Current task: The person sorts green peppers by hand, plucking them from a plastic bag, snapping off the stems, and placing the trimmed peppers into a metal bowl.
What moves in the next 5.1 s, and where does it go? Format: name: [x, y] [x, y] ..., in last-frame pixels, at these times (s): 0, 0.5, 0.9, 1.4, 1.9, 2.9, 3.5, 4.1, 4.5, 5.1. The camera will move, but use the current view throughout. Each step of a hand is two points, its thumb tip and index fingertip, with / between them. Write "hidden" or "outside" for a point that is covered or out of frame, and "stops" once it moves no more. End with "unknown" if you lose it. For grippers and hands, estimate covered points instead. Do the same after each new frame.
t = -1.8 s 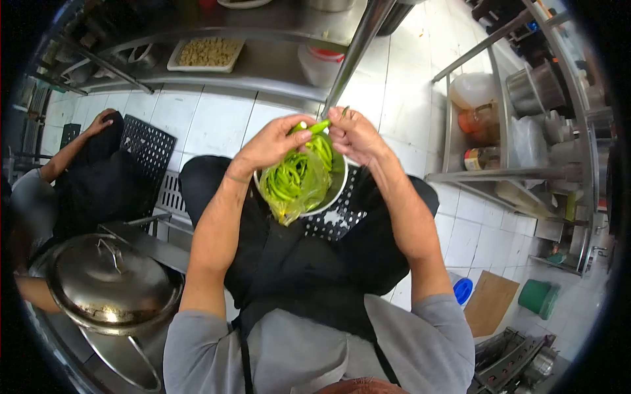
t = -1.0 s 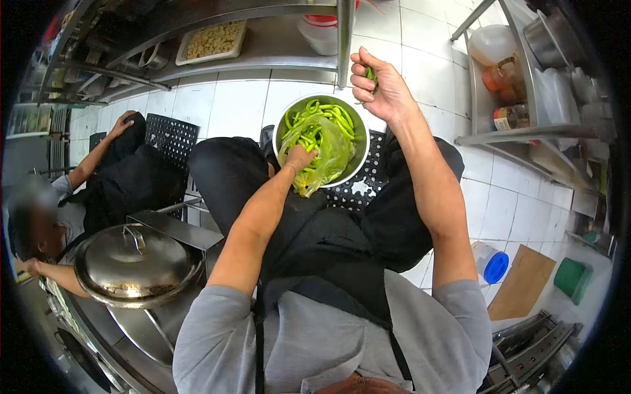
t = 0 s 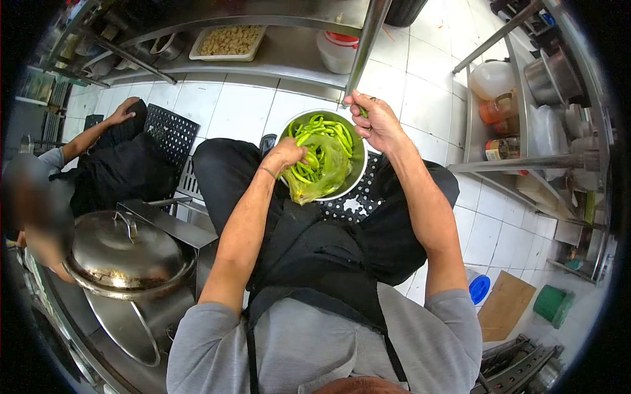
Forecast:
handful of pepper stems: [363, 111] [347, 118] [348, 102] [352, 100] [377, 80] [412, 85] [387, 94] [386, 94] [370, 93] [346, 93]
small bunch of green peppers: [301, 141] [293, 106] [307, 94] [314, 93] [283, 87] hidden hidden hidden hidden hidden
green pepper: hidden hidden hidden hidden hidden hidden hidden hidden [302, 101] [319, 98]
left hand: [307, 149]/[307, 152] [296, 101]/[310, 95] [296, 89]/[302, 75] [321, 93]/[325, 90] [275, 69]/[297, 71] [326, 119]/[324, 116] [309, 174]/[309, 171] [313, 154]/[312, 152] [302, 102]/[308, 103] [317, 97]/[322, 105]
right hand: [356, 93]/[349, 103] [339, 91]/[329, 112] [341, 85]/[338, 93] [342, 81]/[344, 89] [376, 67]/[374, 72] [416, 65]/[409, 73] [382, 69]/[385, 84] [382, 69]/[384, 82] [351, 85]/[350, 104] [325, 89]/[328, 101]

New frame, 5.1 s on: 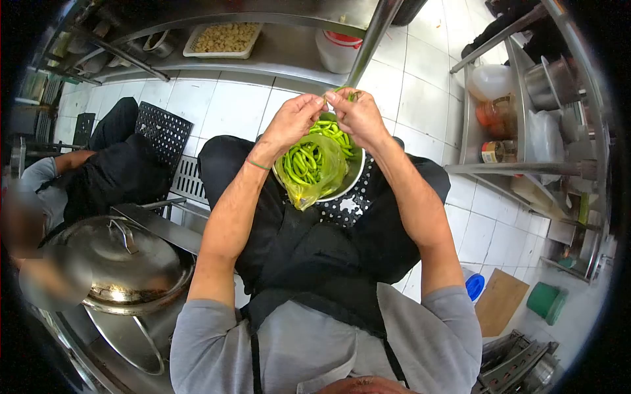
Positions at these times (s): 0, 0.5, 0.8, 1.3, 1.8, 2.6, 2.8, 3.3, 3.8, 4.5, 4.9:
handful of pepper stems: [351, 98] [397, 95] [390, 102] [400, 104] [365, 110] [350, 103] [370, 100] [402, 99] [404, 97] [406, 92] [392, 96]
green pepper: [323, 102] [310, 133] hidden hidden hidden hidden hidden hidden hidden hidden hidden
small bunch of green peppers: hidden hidden hidden hidden [316, 118] [306, 113] [293, 108] hidden hidden hidden hidden
left hand: [321, 101]/[326, 109] [314, 142]/[307, 130] [306, 185]/[304, 179] [308, 168]/[306, 157] [322, 113]/[327, 121] [319, 110]/[320, 116] [312, 103]/[313, 109] [316, 119]/[319, 109] [296, 172]/[295, 173] [301, 176]/[300, 171] [304, 148]/[310, 138]
right hand: [330, 93]/[332, 106] [396, 82]/[393, 85] [394, 84]/[390, 88] [401, 79]/[393, 93] [343, 103]/[341, 112] [329, 102]/[334, 112] [364, 86]/[363, 94] [402, 75]/[399, 89] [398, 76]/[397, 98] [386, 78]/[388, 98] [383, 76]/[373, 96]

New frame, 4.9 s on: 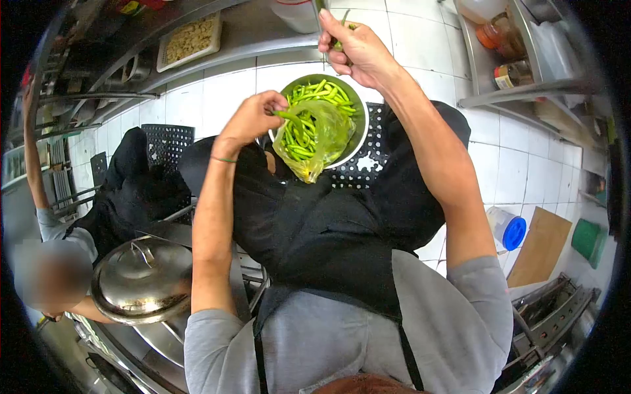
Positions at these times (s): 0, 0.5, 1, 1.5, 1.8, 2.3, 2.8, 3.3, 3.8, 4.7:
handful of pepper stems: [344, 33] [311, 52] [303, 53] [341, 39] [354, 43] [364, 40] [353, 38] [350, 41] [322, 48] [328, 47]
green pepper: [287, 116] [270, 81] [278, 71] [273, 70] hidden hidden hidden hidden hidden hidden
green pepper: hidden hidden hidden hidden hidden hidden hidden [299, 127] [286, 57] [268, 75]
left hand: [282, 121]/[285, 109] [271, 68]/[277, 64] [280, 71]/[279, 74] [280, 71]/[277, 70] [289, 66]/[283, 51] [298, 151]/[299, 149] [310, 146]/[306, 144] [295, 125]/[307, 123] [284, 66]/[293, 64] [282, 77]/[281, 83]
right hand: [322, 16]/[323, 42] [290, 59]/[292, 63] [281, 59]/[287, 66] [331, 24]/[328, 31] [340, 27]/[334, 26] [343, 10]/[352, 28] [331, 9]/[340, 26] [325, 19]/[336, 39] [294, 50]/[296, 60] [322, 32]/[318, 38]

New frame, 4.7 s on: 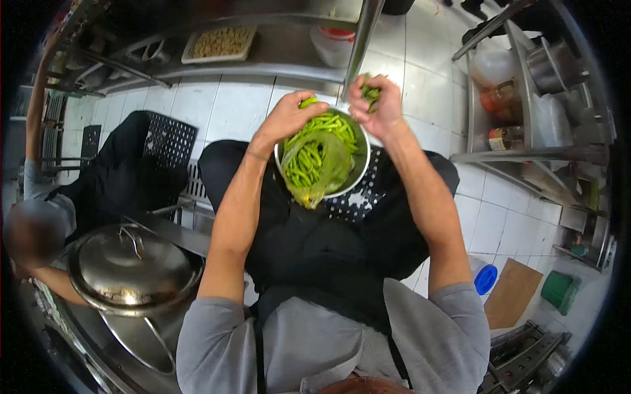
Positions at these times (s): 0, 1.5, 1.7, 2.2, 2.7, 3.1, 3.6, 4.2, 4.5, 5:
handful of pepper stems: [370, 95] [363, 95] [359, 91] [362, 90] [393, 86] [405, 88] [417, 87] [393, 94] [392, 97] [380, 101]
small bunch of green peppers: hidden [303, 91] [306, 91] [313, 101] [304, 90] hidden hidden hidden hidden hidden
left hand: [321, 108]/[317, 114] [293, 79]/[298, 81] [296, 76]/[283, 64] [328, 96]/[326, 92] [317, 87]/[315, 85] [374, 133]/[376, 125] [355, 135]/[359, 136] [311, 169]/[312, 166] [313, 164]/[312, 163] [309, 162]/[307, 167]
right hand: [368, 80]/[364, 84] [338, 89]/[342, 100] [339, 87]/[343, 96] [340, 89]/[346, 98] [393, 71]/[387, 74] [404, 73]/[399, 74] [418, 67]/[412, 73] [389, 66]/[391, 84] [386, 68]/[389, 87] [371, 74]/[376, 92]

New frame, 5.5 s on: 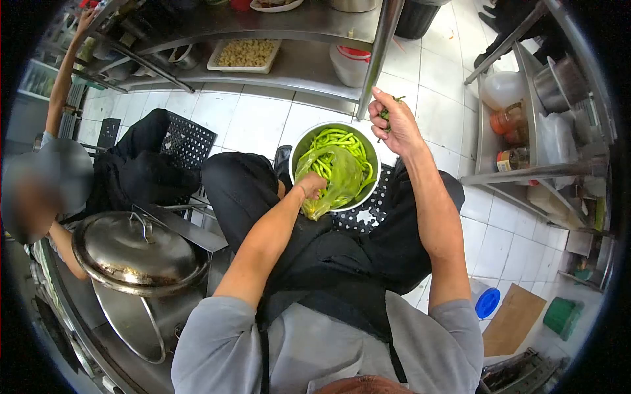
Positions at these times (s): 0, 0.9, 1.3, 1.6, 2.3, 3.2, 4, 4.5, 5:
handful of pepper stems: [385, 117] [354, 119] [361, 122] [383, 114] [395, 106] [383, 102] [353, 113] [394, 97] [409, 98]
small bunch of green peppers: hidden hidden hidden hidden hidden [315, 105] [307, 95] [307, 103] [316, 106]
left hand: [323, 183]/[321, 184] [329, 123]/[332, 133] [329, 122]/[330, 137] [320, 175]/[320, 173] [316, 188]/[315, 186] [326, 114]/[322, 120] [316, 93]/[313, 101] [315, 110]/[313, 102] [321, 114]/[314, 107]
right hand: [377, 89]/[382, 106] [334, 118]/[332, 122] [353, 109]/[352, 116] [378, 99]/[377, 107] [388, 84]/[390, 105] [363, 94]/[357, 103] [335, 113]/[334, 118] [375, 90]/[369, 92] [396, 88]/[386, 88]

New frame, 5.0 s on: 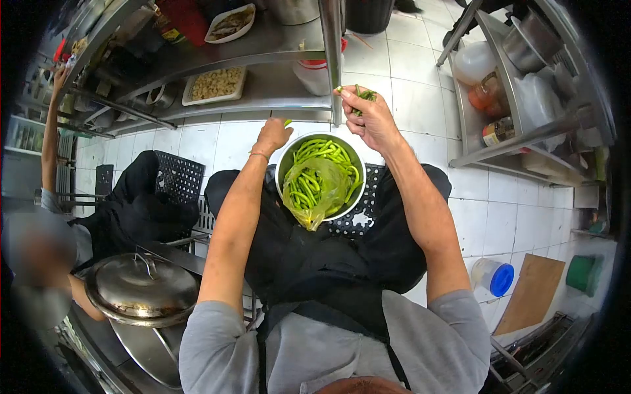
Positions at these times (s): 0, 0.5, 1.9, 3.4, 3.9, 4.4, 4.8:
handful of pepper stems: [362, 98] [368, 96] [431, 27] hidden hidden hidden hidden
left hand: [292, 130]/[285, 124] [299, 137]/[295, 125] [285, 127]/[282, 118] [307, 161]/[303, 150] [287, 181]/[282, 178] [284, 185]/[283, 184] [285, 187]/[285, 187]
right hand: [346, 92]/[338, 95] [357, 88]/[349, 86] [439, 10]/[427, 17] [365, 96]/[363, 95] [373, 106]/[373, 103] [330, 195]/[352, 179] [349, 180]/[350, 179]

